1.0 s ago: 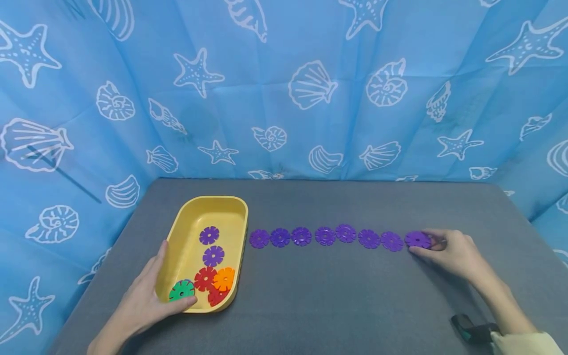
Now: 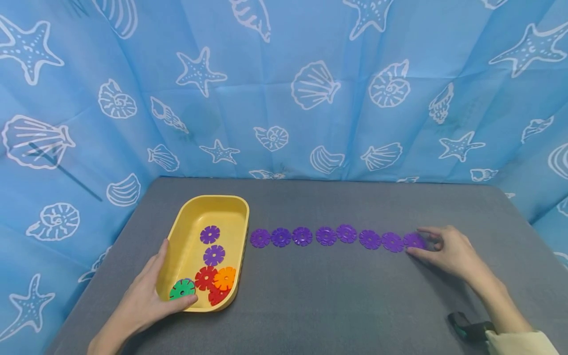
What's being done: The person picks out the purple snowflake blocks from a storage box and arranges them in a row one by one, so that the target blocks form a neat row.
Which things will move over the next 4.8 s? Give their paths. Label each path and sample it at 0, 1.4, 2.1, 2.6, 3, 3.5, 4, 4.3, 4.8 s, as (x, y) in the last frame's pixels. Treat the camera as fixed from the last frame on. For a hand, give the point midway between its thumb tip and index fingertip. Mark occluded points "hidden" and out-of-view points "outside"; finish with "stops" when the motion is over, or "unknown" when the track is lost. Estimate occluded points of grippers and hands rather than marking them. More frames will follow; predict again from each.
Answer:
purple snowflake block: (214, 255) (214, 255) (214, 255) (206, 257) (193, 260) (188, 268) (187, 270) (188, 266) (188, 264)
right hand: (418, 240) (257, 230) (190, 256) (204, 260) (197, 264) (191, 270) (191, 273) (192, 268) (192, 266)

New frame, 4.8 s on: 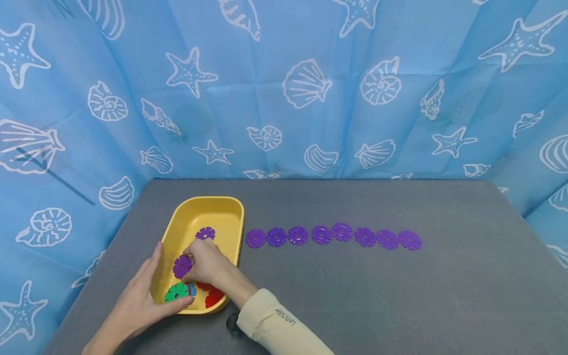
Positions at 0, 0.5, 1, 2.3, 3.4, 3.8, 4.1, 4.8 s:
purple snowflake block: (183, 266) (182, 265) (180, 265) (208, 239) (334, 233) (391, 235) (422, 233) (434, 240)
right hand: (187, 268) (187, 276) (182, 273) (216, 250) (343, 236) (402, 238) (431, 237) (446, 245)

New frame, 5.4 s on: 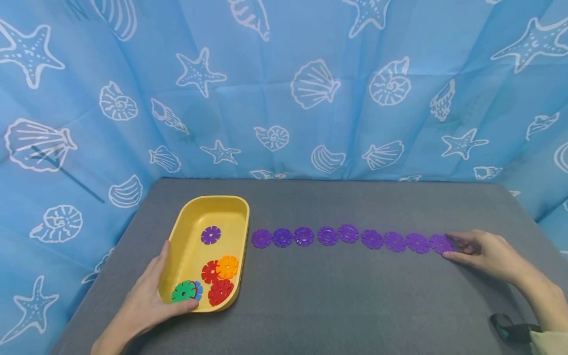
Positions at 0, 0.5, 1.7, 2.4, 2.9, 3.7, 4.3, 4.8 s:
purple snowflake block: (210, 235) (210, 235) (210, 235) (210, 235) (210, 235) (207, 237) (199, 252) (196, 254)
right hand: (452, 247) (431, 230) (301, 211) (230, 226) (186, 243) (205, 240) (203, 256) (199, 257)

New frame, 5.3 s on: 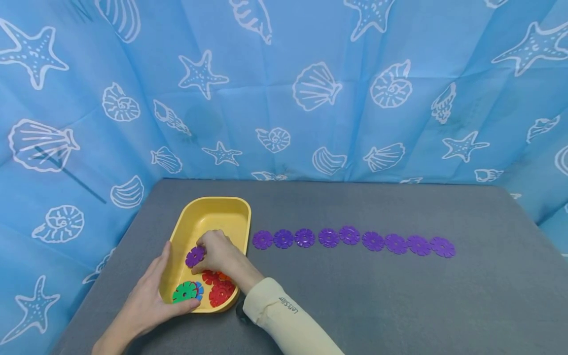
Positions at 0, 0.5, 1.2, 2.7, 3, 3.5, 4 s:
purple snowflake block: (195, 256) (192, 256) (187, 241) (308, 222) (354, 224) (435, 231) (464, 243)
right hand: (199, 260) (195, 259) (191, 243) (310, 225) (358, 226) (437, 233) (467, 242)

